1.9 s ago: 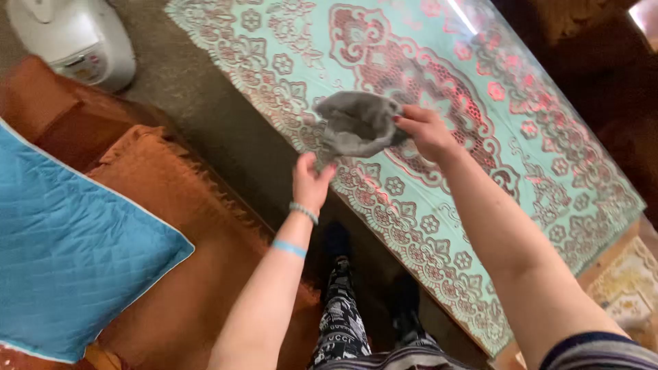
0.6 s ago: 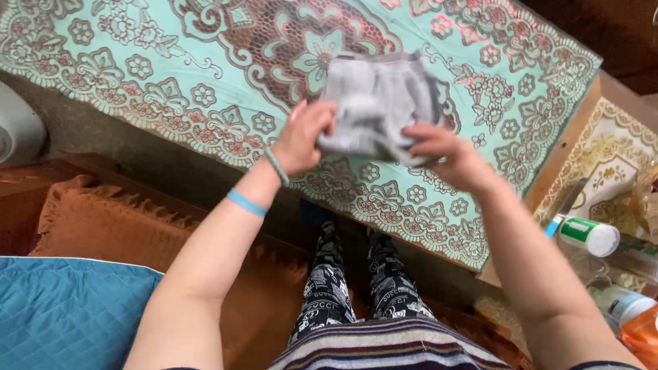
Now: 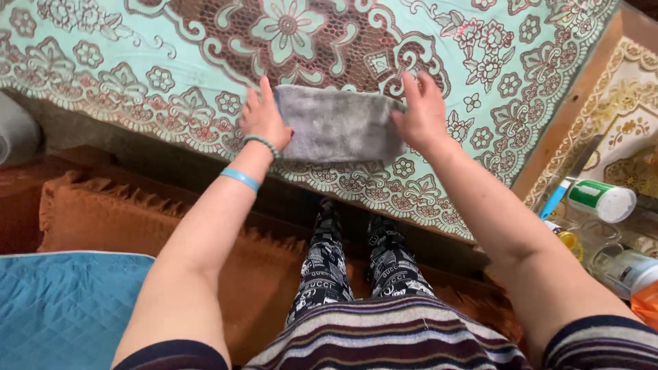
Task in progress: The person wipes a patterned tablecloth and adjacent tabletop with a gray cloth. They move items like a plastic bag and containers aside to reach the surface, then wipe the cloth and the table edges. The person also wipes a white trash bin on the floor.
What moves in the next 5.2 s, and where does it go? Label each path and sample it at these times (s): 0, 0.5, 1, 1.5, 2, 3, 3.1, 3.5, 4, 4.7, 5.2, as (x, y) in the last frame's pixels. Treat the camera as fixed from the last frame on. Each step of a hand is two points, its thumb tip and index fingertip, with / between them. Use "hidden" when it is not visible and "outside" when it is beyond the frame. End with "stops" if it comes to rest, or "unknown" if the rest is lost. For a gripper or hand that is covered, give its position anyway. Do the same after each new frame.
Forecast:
gray cloth: (337, 125) (368, 124) (427, 120) (621, 59) (534, 34) (450, 3) (474, 27) outside (657, 56) (647, 55) (498, 147)
left hand: (291, 133)/(263, 78) (337, 147)/(334, 112) (386, 12)/outside (385, 15)/outside (387, 16)/outside (383, 17)/outside (378, 20)/outside (378, 18)/outside (397, 13)/outside (397, 9)/outside (383, 9)/outside
right hand: (393, 114)/(405, 70) (371, 153)/(377, 128) (396, 139)/(408, 112) (610, 30)/(636, 21) (508, 27)/outside outside (484, 18)/(501, 13) outside (652, 31)/outside (639, 41)/outside (481, 145)/(507, 125)

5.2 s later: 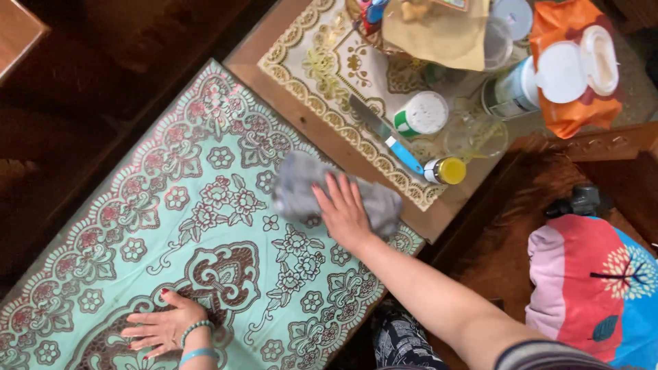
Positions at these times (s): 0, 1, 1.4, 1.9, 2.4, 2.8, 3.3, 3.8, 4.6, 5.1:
gray cloth: (334, 197) (375, 163) (348, 62) (396, 214) (439, 205) (444, 219) (496, 158) (487, 145) (475, 150) (473, 150)
knife with blue handle: (389, 138) (328, 50) (292, 72) (358, 89) (385, 107) stops
white container with green label: (421, 114) (421, 114) (421, 114) (421, 114) (435, 118) (418, 96) stops
small dark jar with yellow lid: (445, 171) (445, 171) (445, 171) (445, 171) (445, 171) (435, 157) (422, 139) (409, 126) (417, 125) (417, 125)
clear glass cup: (476, 132) (476, 132) (476, 132) (476, 132) (476, 132) (476, 132) (469, 131) (441, 95) (455, 94) hidden
left hand: (163, 293)/(128, 320) (324, 81)/(318, 62) (293, 105)/(283, 84) (353, 119)/(348, 99) (428, 144)/(441, 96) (499, 188)/(520, 134) (456, 143)/(452, 143) (450, 116)/(446, 110) (432, 171)/(458, 152) (486, 173)/(509, 122)
right hand: (327, 213)/(315, 186) (330, 154)/(336, 143) (337, 65)/(350, 46) (384, 225)/(383, 202) (438, 211)/(424, 196) (456, 212)/(457, 195) (477, 166)/(493, 151) (457, 148)/(467, 131) (465, 165)/(475, 146) (485, 176)/(478, 159)

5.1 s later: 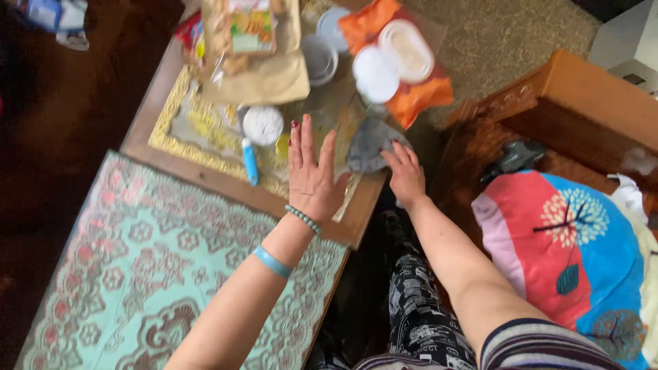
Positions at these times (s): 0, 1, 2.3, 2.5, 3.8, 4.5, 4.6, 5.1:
gray cloth: (376, 146) (416, 69) outside outside (413, 24) (355, 225) (334, 230) (266, 254)
left hand: (347, 178)/(334, 132) (417, 102)/(414, 110) (371, 162)/(351, 149) (370, 158)/(356, 149) (369, 158)/(351, 143) (277, 266)/(250, 264) (227, 312)/(191, 329) (215, 323)/(181, 344)
right hand: (395, 167)/(384, 153) (418, 95)/(405, 83) (341, 12)/(316, 4) outside (427, 46)/(416, 28) (356, 244)/(351, 228) (345, 260)/(331, 246) (273, 259)/(247, 268)

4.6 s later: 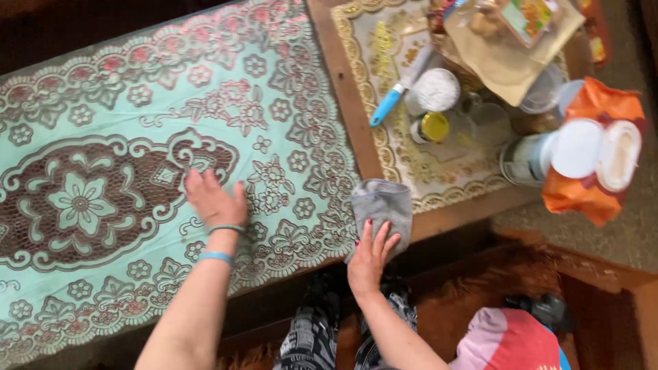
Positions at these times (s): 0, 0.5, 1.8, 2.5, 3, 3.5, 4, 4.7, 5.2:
gray cloth: (380, 216) (319, 178) (216, 55) (190, 97) (195, 41) (286, 63) (163, 156) (157, 166) (199, 152)
left hand: (240, 187)/(209, 169) (229, 185)/(192, 172) (229, 186)/(192, 173) (232, 189)/(193, 173) (233, 183)/(189, 171) (93, 206)/(41, 207) (93, 203)/(43, 203) (97, 205)/(45, 205) (94, 201)/(44, 203)
right hand: (363, 245)/(367, 224) (318, 187)/(297, 172) (215, 61)/(186, 43) (200, 122)/(151, 103) (191, 54)/(159, 22) (274, 65)/(260, 39) (174, 177)/(134, 173) (161, 185)/(129, 180) (186, 165)/(172, 156)

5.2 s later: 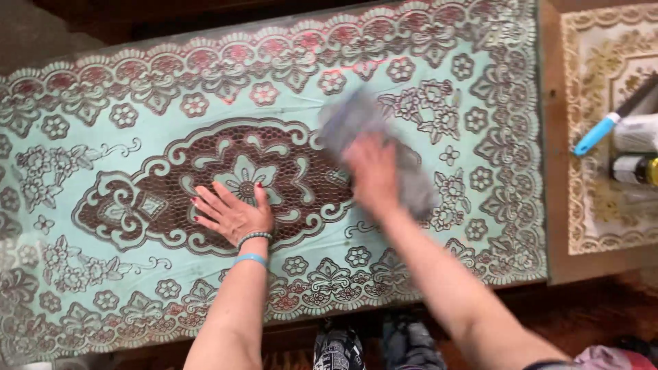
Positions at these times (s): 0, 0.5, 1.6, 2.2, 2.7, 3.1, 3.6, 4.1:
gray cloth: (376, 152) (453, 96) (490, 223) (407, 258) (496, 261) (411, 252) (419, 128) (468, 187)
left hand: (260, 188)/(214, 184) (257, 188)/(215, 183) (255, 184)/(212, 181) (252, 183)/(206, 180) (253, 181)/(209, 178) (248, 181)/(203, 178) (256, 183)/(210, 179) (255, 185)/(211, 180)
right hand: (357, 163)/(346, 151) (440, 94)/(438, 77) (478, 232)/(463, 222) (402, 265)/(383, 255) (470, 266)/(491, 249) (395, 249)/(397, 270) (410, 141)/(414, 117) (454, 194)/(453, 178)

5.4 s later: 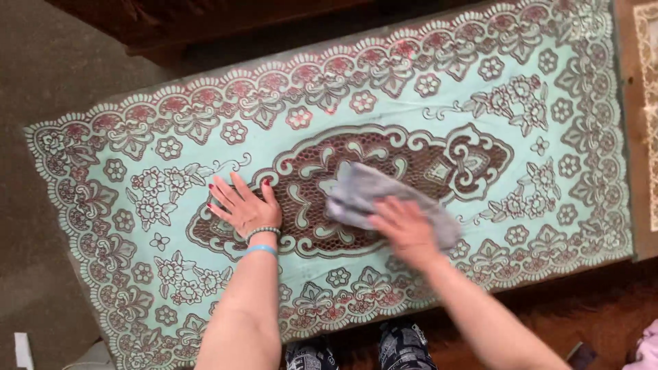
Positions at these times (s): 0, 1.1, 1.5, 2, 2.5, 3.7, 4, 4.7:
gray cloth: (391, 206) (373, 68) (314, 171) (317, 79) (468, 124) (370, 273) (528, 262) (482, 296)
left hand: (268, 183)/(233, 175) (267, 184)/(233, 173) (265, 188)/(230, 175) (269, 183)/(234, 174) (268, 185)/(232, 176) (256, 173)/(222, 165) (254, 175)/(219, 168) (248, 176)/(214, 170)
right hand: (383, 225)/(365, 222) (364, 75)/(364, 50) (315, 187)/(289, 182) (306, 94)/(295, 57) (450, 122)/(459, 91) (353, 299)/(362, 285) (512, 275)/(537, 265) (472, 297)/(483, 301)

